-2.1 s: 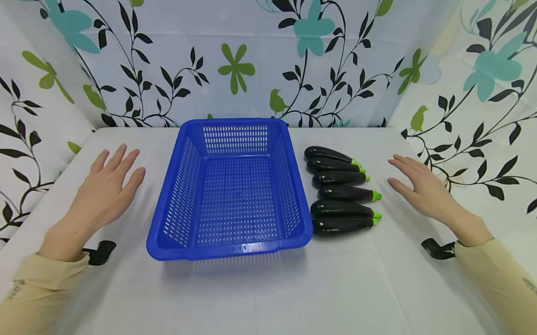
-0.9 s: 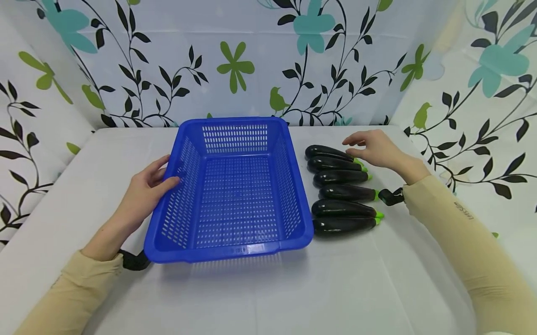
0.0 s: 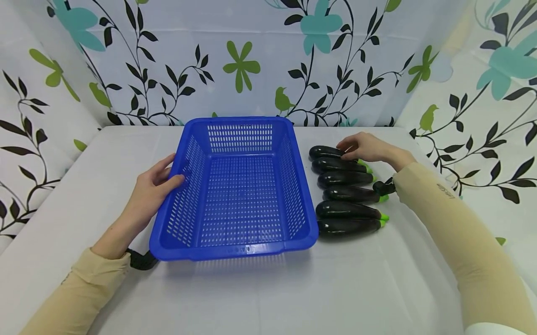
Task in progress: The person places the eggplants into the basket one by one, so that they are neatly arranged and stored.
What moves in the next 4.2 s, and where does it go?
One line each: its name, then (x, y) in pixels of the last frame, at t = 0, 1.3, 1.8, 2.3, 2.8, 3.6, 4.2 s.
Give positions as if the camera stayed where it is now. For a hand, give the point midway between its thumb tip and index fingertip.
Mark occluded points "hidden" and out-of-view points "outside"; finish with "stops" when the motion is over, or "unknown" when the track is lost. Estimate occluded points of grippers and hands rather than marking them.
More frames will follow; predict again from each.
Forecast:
dark purple eggplant with green stem: (333, 154) (333, 140) (327, 122) (291, 114) (254, 118) (228, 145) (233, 154)
right hand: (334, 153) (334, 139) (329, 122) (297, 114) (258, 116) (228, 141) (233, 151)

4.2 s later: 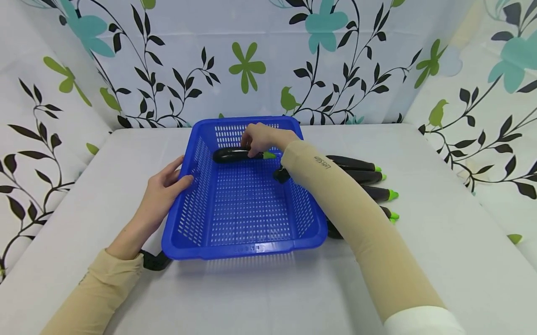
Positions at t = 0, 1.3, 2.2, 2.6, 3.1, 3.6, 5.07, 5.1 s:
right hand: (240, 152) (239, 151) (243, 116) (255, 111) (283, 109) (318, 128) (338, 159) (338, 159)

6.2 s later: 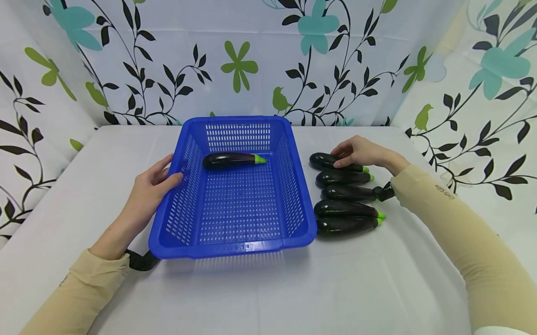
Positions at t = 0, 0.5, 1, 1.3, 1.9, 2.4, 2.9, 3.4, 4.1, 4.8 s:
dark purple eggplant with green stem: (336, 163) (338, 160) (338, 156) (334, 152) (329, 141) (323, 135) (309, 133) (297, 132) (279, 133) (249, 132)
right hand: (328, 160) (328, 157) (328, 153) (326, 149) (321, 138) (315, 131) (301, 130) (288, 131) (270, 132) (239, 131)

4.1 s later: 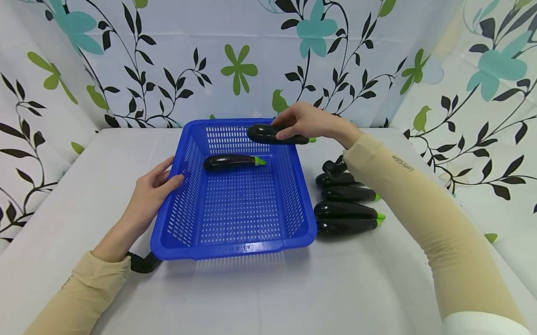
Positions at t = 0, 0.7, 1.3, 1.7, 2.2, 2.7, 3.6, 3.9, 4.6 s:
dark purple eggplant with green stem: (279, 135) (248, 133) (223, 149) (224, 161) (227, 171) (233, 173) stops
right hand: (270, 134) (239, 133) (213, 147) (213, 157) (216, 168) (221, 169) (221, 162) (220, 161) (218, 154)

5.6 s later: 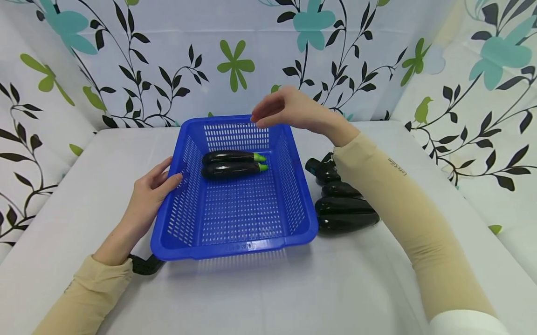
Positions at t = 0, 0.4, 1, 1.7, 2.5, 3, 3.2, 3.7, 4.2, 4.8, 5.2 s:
dark purple eggplant with green stem: (329, 177) (329, 177) (329, 177) (329, 177) (349, 174) (349, 173) (349, 172) (348, 172) (349, 168) (343, 157) (340, 148)
right hand: (251, 122) (280, 133) (312, 155) (344, 164) (346, 169) (345, 169) (344, 170) (343, 170) (344, 168) (340, 157) (335, 147)

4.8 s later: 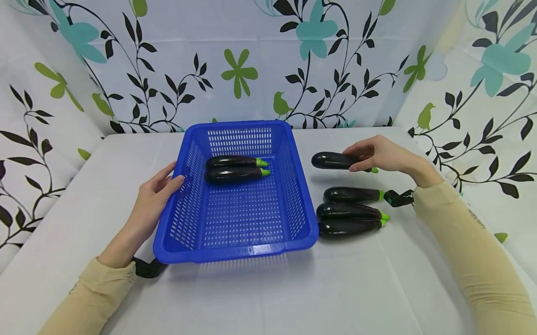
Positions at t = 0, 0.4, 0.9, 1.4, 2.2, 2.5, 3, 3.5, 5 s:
dark purple eggplant with green stem: (341, 161) (337, 152) (321, 148) (305, 148) (264, 138) (250, 139) (234, 146) (225, 161) (233, 183)
right hand: (341, 162) (337, 152) (322, 149) (305, 147) (265, 138) (251, 138) (233, 145) (222, 159) (230, 180)

